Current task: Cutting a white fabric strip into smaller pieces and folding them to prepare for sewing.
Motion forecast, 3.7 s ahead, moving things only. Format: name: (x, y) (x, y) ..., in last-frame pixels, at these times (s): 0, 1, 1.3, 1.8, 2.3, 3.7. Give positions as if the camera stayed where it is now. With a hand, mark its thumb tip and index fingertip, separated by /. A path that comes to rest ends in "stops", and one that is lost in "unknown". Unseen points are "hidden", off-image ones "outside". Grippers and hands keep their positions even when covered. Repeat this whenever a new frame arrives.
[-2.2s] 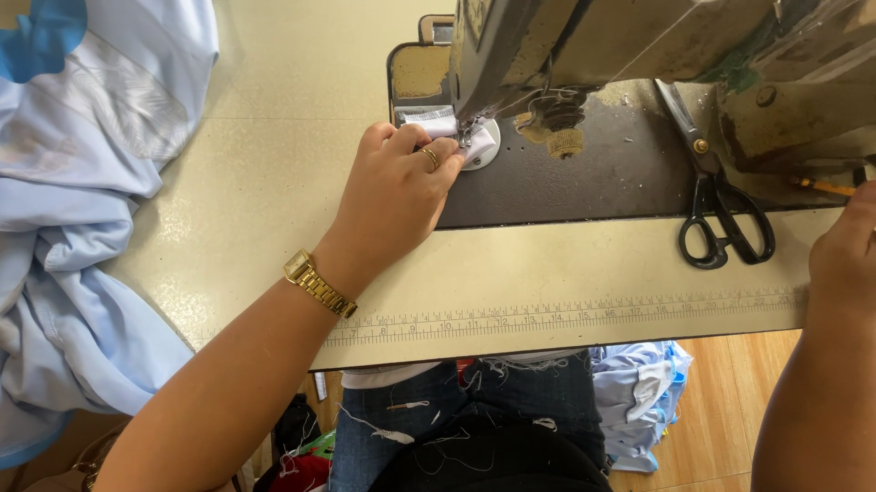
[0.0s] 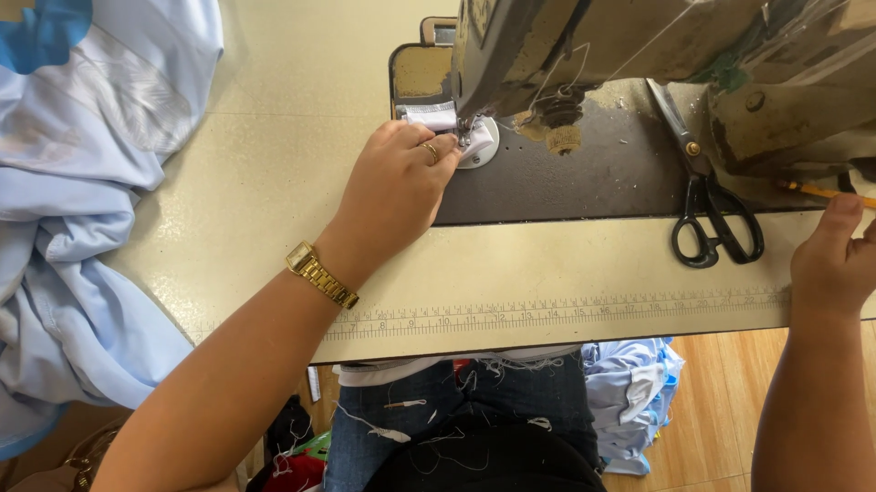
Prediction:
white fabric strip piece: (427, 116) (428, 99) stops
left hand: (443, 164)/(456, 153) (443, 169)/(456, 138) (455, 151)/(453, 148) (444, 141)/(444, 153) (445, 135)/(445, 149) (446, 134)/(445, 145)
right hand: (853, 200)/outside (843, 202)/(839, 252) (843, 206)/(838, 229) (837, 206)/(840, 225) (839, 201)/(843, 222) (826, 183)/(832, 177)

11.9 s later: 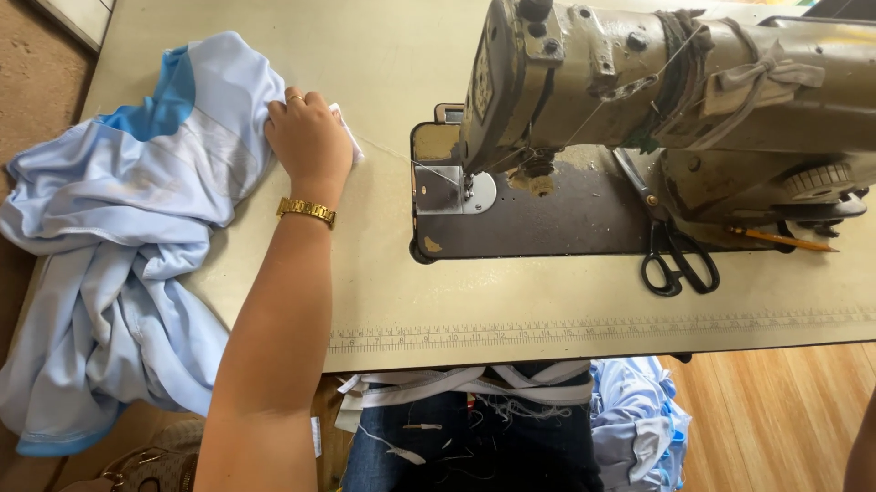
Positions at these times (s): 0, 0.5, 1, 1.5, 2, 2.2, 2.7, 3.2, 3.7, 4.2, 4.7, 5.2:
black tailor scissors: (658, 219) (658, 219) (658, 219) (664, 231) (436, 349) (413, 339) (440, 332) (461, 347) (448, 346) (450, 342) (534, 304) (513, 253)
white fabric strip piece: (342, 130) (377, 157) (363, 212) (301, 269) (298, 270) (299, 270) (304, 265) (366, 235) (374, 242) (378, 244) (412, 276) (449, 314)
white fabric strip piece: (353, 149) (385, 176) (371, 235) (337, 269) (337, 269) (337, 267) (337, 261) (396, 228) (408, 225) (412, 227) (457, 274) (482, 299)
left hand: (330, 112)/(318, 113) (360, 122)/(352, 129) (385, 239)/(364, 217) (365, 282)/(334, 298) (356, 299)/(336, 281) (354, 297)/(339, 284) (337, 286)/(330, 289) (353, 249)/(358, 238) (367, 259)/(367, 247) (376, 259)/(375, 247) (402, 284)/(419, 265) (482, 319)/(469, 295)

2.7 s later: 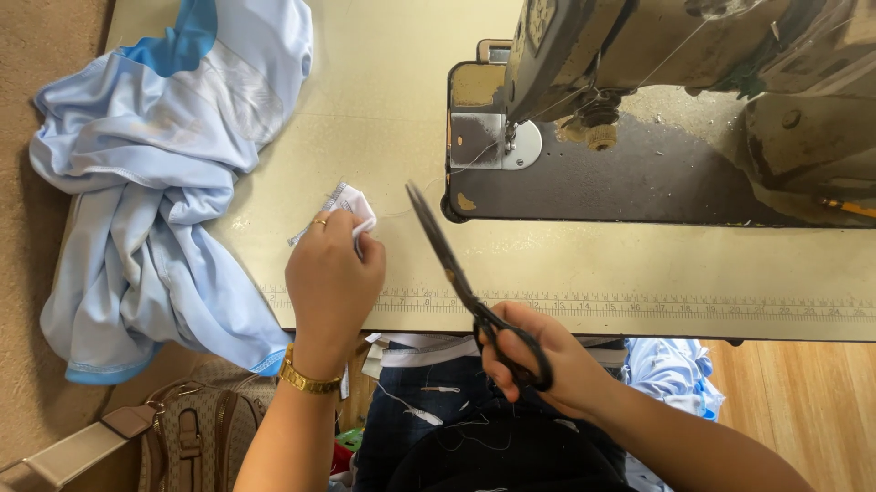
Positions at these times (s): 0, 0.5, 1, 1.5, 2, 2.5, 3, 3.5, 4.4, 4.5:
black tailor scissors: (468, 295) (491, 314) (477, 311) (478, 307) (577, 271) (557, 212) (620, 251) (511, 326) (687, 281) (714, 269)
white fabric strip piece: (327, 215) (393, 184) (400, 192) (405, 194) (441, 232) (479, 276) (420, 235) (408, 231) (513, 308) (513, 297)
white fabric strip piece: (360, 212) (425, 178) (438, 174) (443, 178) (487, 236) (512, 261) (461, 215) (451, 203) (562, 312) (587, 291)
left hand: (362, 239)/(354, 241) (378, 199)/(384, 188) (393, 211)/(393, 197) (402, 211)/(402, 198) (429, 240)/(449, 221) (516, 284)/(502, 257) (441, 223)/(432, 216) (430, 224)/(409, 224) (544, 312)/(533, 305) (535, 302)/(528, 297)
right hand: (497, 333)/(486, 346) (560, 373)/(518, 375) (529, 372)/(504, 376) (532, 366)/(507, 371) (533, 316)/(554, 294) (522, 269)/(549, 255) (571, 315)/(602, 289) (557, 406)/(536, 385) (595, 308)/(643, 300) (624, 287)/(671, 288)

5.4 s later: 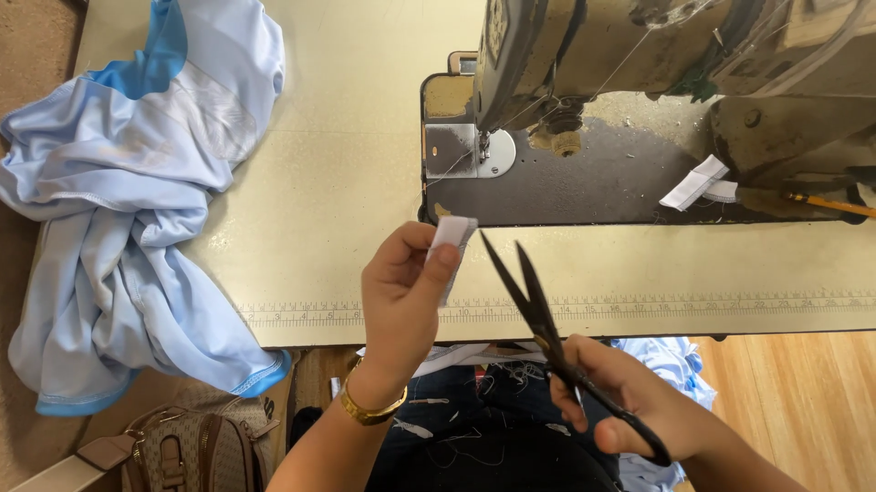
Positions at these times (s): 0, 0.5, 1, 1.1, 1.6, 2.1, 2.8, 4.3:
black tailor scissors: (550, 348) (527, 362) (531, 353) (528, 354) (529, 363) (560, 337) outside (540, 323)
white fabric strip piece: (450, 243) (439, 247) (462, 274) (459, 276) (461, 289) (463, 290) (693, 159) (646, 153)
white fabric strip piece: (698, 183) (698, 183) (698, 183) (698, 183) (698, 183) (698, 183) (698, 183) (495, 390)
left hand: (444, 245)/(446, 246) (425, 247)/(433, 251) (469, 310)/(443, 246) (458, 293)/(457, 221) (472, 294)/(440, 301) (478, 301)/(465, 304) (703, 170)/(687, 169) (500, 358)/(500, 347)
right hand: (608, 432)/(558, 395) (608, 425)/(534, 420) (608, 423)/(510, 374) (598, 425)/(529, 391) (611, 436)/(572, 426) (570, 427)/(570, 394) (771, 265)/(826, 279) (520, 337)/(534, 322)

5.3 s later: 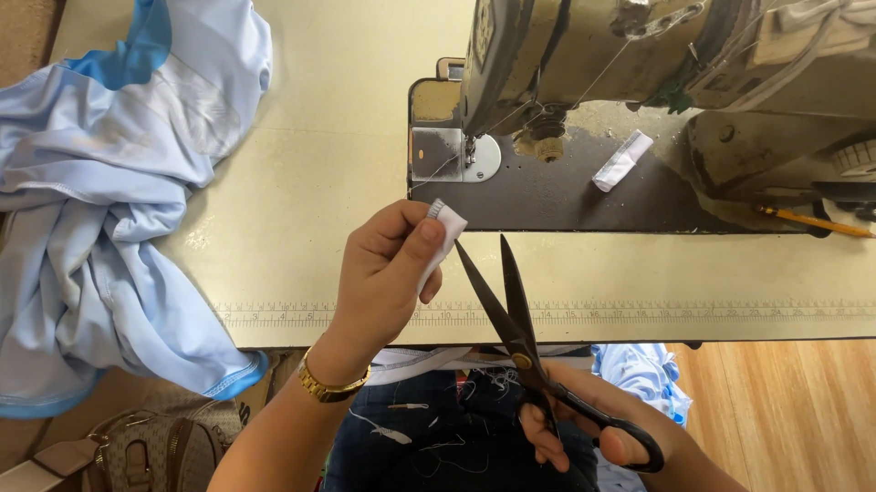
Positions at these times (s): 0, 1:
white fabric strip piece: (441, 236) (462, 275)
left hand: (433, 221)/(444, 236) (465, 276)/(459, 281)

